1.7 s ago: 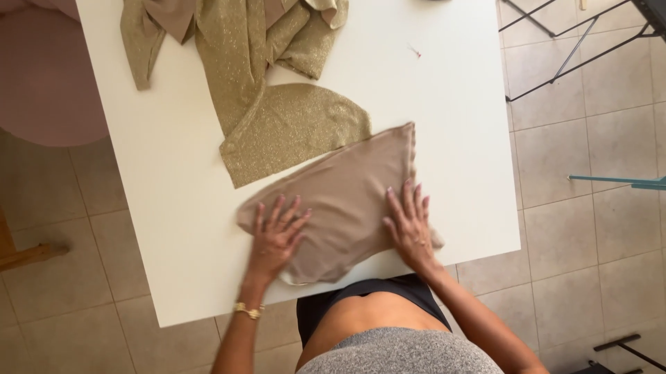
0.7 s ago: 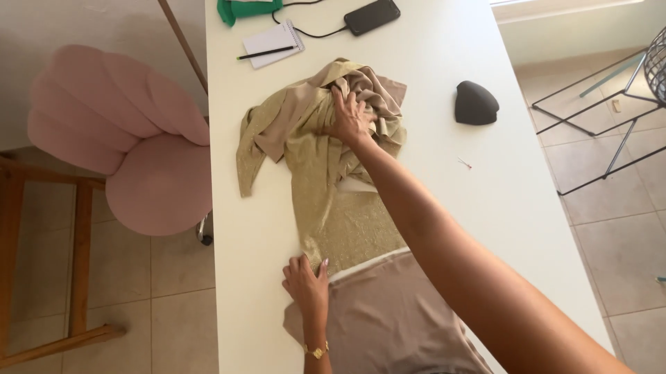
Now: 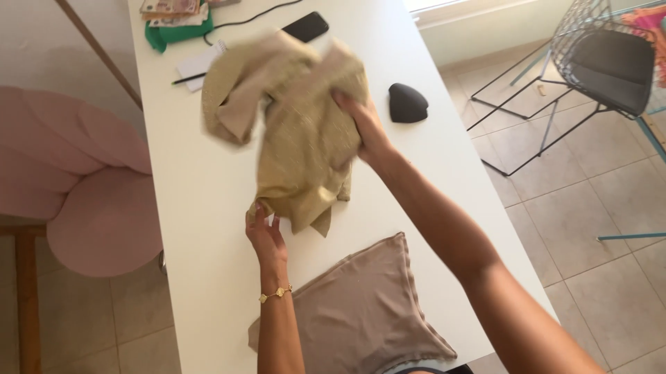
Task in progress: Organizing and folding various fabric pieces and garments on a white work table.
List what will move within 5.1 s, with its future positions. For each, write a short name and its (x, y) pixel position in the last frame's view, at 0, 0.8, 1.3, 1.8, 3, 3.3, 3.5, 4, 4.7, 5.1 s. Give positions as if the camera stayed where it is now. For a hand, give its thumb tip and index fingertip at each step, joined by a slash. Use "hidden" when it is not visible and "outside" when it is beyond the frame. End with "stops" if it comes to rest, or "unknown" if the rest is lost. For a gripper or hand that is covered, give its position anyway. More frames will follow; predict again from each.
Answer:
gold glittery fabric: (300, 130) (423, 170) (528, 259) (473, 239) (421, 232) (430, 232) (434, 228) (440, 231) (445, 227) (458, 222)
taupe cut fabric piece: (354, 314) (354, 314) (354, 314) (331, 316) (274, 319) (275, 314) (269, 318) (269, 318) (269, 318) (278, 314)
left hand: (259, 203)/(260, 201) (351, 212)/(347, 212) (433, 288)/(428, 293) (350, 282)/(342, 258) (350, 294)/(338, 267) (364, 260)/(368, 242) (370, 253)/(372, 232) (380, 266)/(385, 245) (386, 267)/(386, 247) (352, 313)/(341, 290)
right hand: (326, 92)/(330, 80) (437, 185)/(435, 183) (539, 245)/(535, 241) (523, 227)/(518, 225) (355, 278)/(348, 252) (395, 299)/(378, 284) (399, 319)/(381, 303) (418, 299)/(431, 282) (431, 312)/(443, 298) (398, 279)/(381, 263)

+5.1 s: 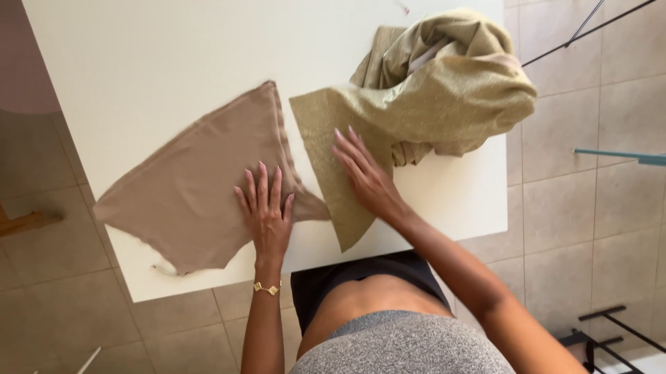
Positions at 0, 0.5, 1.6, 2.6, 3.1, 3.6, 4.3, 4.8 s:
gold glittery fabric: (432, 104) (421, 110) (426, 109) (407, 102) (425, 91) (406, 92) (417, 101) (430, 134)
left hand: (295, 195)/(283, 170) (315, 172)/(308, 143) (315, 105)/(305, 92) (275, 105)/(264, 126) (327, 102)/(317, 78) (307, 162)/(287, 183) (293, 179)/(295, 188) (292, 207)/(308, 203)
right hand: (351, 167)/(333, 146) (345, 141)/(337, 113) (332, 97)/(325, 70) (398, 83)/(407, 89) (331, 101)/(327, 86) (409, 11)/(419, 42) outside/(499, 41) unknown

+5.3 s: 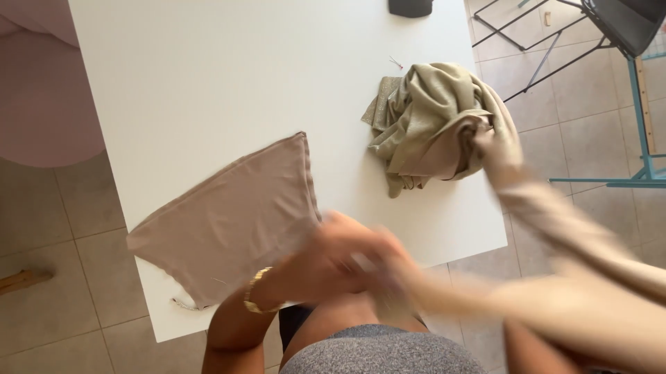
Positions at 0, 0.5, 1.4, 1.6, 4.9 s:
gold glittery fabric: (473, 151) (420, 147) (416, 155) (415, 153) (456, 112)
left hand: (396, 281)/(403, 279) (290, 186)/(291, 185) (244, 187)/(261, 185) (241, 186)/(258, 183) (230, 295)/(223, 301)

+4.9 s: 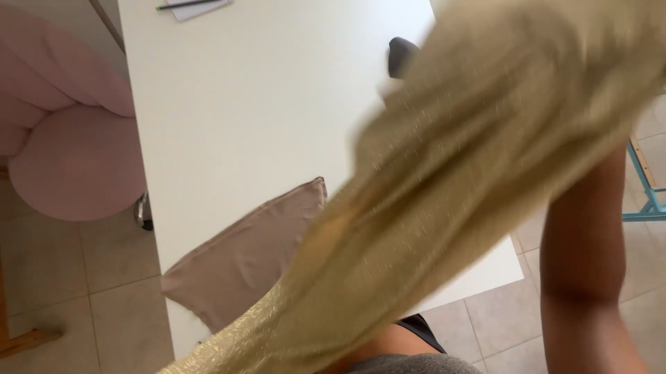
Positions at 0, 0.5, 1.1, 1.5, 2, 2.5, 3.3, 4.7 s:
gold glittery fabric: (458, 156) (297, 97) (293, 107) (318, 82) (353, 77) (300, 76) (264, 118) (261, 145)
right hand: (506, 108)/(507, 110) (371, 35)/(378, 4) (404, 218)/(378, 243) (464, 317)/(462, 317) (515, 268)/(506, 271) (501, 192)/(488, 160) (418, 214)/(421, 194) (464, 186)/(479, 180)

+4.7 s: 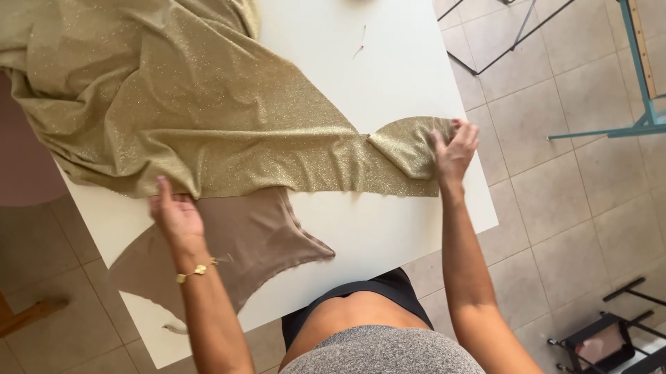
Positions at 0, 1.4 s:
right hand: (437, 130)/(453, 122) (364, 163)/(366, 134)

